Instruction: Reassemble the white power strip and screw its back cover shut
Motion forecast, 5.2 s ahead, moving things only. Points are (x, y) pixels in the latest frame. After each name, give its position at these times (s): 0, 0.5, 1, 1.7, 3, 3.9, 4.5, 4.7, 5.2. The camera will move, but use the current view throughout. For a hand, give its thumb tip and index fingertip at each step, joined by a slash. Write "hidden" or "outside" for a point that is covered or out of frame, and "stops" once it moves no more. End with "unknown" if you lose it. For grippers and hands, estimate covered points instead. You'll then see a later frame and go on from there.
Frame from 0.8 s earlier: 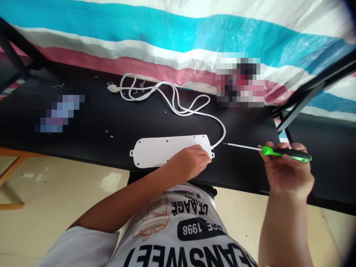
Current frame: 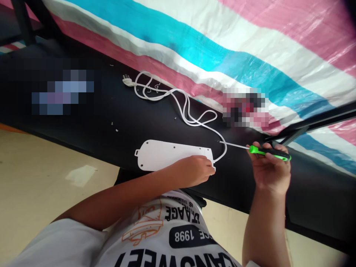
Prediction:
green and black screwdriver: (258, 150) (258, 153) (247, 138) (206, 117) (205, 129) (160, 109) (154, 109) (180, 112) (180, 120)
small metal screw: (175, 119) (175, 119) (175, 119) (175, 119) (175, 148) hidden hidden hidden hidden
small metal screw: (117, 131) (117, 131) (117, 131) (117, 131) (117, 131) (117, 131) (126, 129) (147, 132) (150, 142)
left hand: (209, 173)/(207, 178) (211, 172)/(213, 178) (206, 175)/(205, 179) (149, 153)/(154, 151) (168, 154)/(174, 150) (139, 144)/(146, 143) (137, 147)/(143, 147) stops
right hand: (266, 155)/(277, 148) (265, 158)/(277, 152) (254, 140)/(263, 135) (211, 114)/(217, 114) (208, 123)/(213, 119) (160, 98)/(170, 97) (156, 97)/(165, 97) (185, 97)/(186, 101) (184, 105)/(189, 107)

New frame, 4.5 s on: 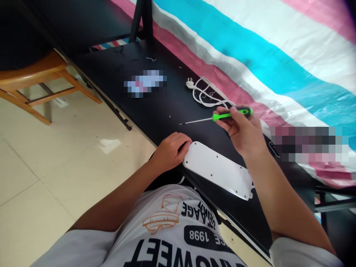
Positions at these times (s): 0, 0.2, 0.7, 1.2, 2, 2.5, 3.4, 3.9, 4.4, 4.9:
green and black screwdriver: (221, 116) (244, 126) (241, 134) (239, 137) (201, 107) (240, 129) (230, 153) (279, 165) (279, 174) (279, 181)
small metal screw: (181, 124) (197, 133) (196, 143) (198, 148) hidden hidden hidden hidden hidden hidden
small metal screw: (170, 116) (170, 116) (170, 116) (170, 116) (170, 116) (193, 139) (189, 166) hidden hidden hidden
left hand: (189, 143)/(193, 145) (189, 143)/(191, 146) (189, 144)/(191, 146) (189, 144)/(191, 146) (189, 144)/(192, 145) (189, 143)/(191, 146) (189, 143)/(189, 148) (189, 142)/(187, 149) (193, 122)/(192, 127) (191, 121)/(188, 127)
right hand: (232, 107)/(234, 109) (259, 115)/(256, 118) (255, 122)/(254, 125) (251, 125)/(251, 127) (209, 97)/(213, 101) (258, 115)/(252, 120) (243, 140)/(242, 141) (304, 152)/(291, 154) unknown

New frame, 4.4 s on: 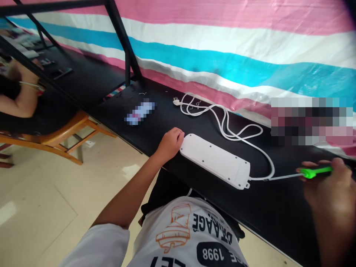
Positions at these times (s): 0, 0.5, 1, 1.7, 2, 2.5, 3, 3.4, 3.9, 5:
green and black screwdriver: (288, 163) (297, 172) (286, 164) (288, 157) (288, 156) (287, 155) (284, 155) stops
left hand: (183, 134)/(185, 138) (181, 133)/(182, 139) (183, 136)/(180, 143) (171, 137)/(172, 139) unknown

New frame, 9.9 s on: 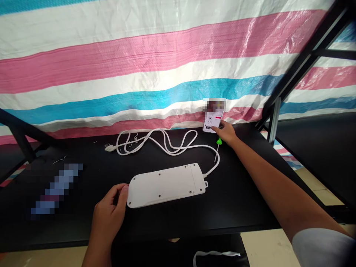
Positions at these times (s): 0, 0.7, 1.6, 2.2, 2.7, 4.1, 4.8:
right hand: (212, 127)/(214, 125) (214, 123)/(214, 126) (213, 130)/(214, 126) (213, 128)/(214, 125) (213, 126)/(214, 125) (215, 128)/(216, 126) (220, 121)/(220, 128)

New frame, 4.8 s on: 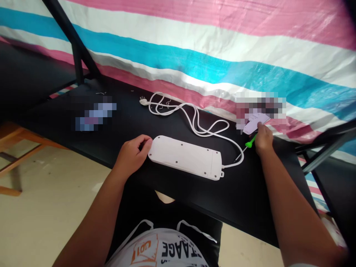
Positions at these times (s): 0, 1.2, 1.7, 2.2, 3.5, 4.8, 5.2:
green and black screwdriver: (249, 144) (280, 137) (248, 134) (239, 136) (238, 135) (232, 141) (231, 128)
left hand: (151, 141)/(152, 143) (151, 141)/(152, 143) (151, 141)/(152, 143) (151, 141)/(152, 143) (151, 141)/(151, 143) (150, 142)/(149, 139) (156, 128)/(155, 123)
right hand: (259, 124)/(254, 132) (326, 118)/(319, 116) (293, 78)/(285, 101) (262, 90)/(259, 113) (244, 122)/(246, 117) (231, 118)/(240, 120) (225, 116)/(229, 119)

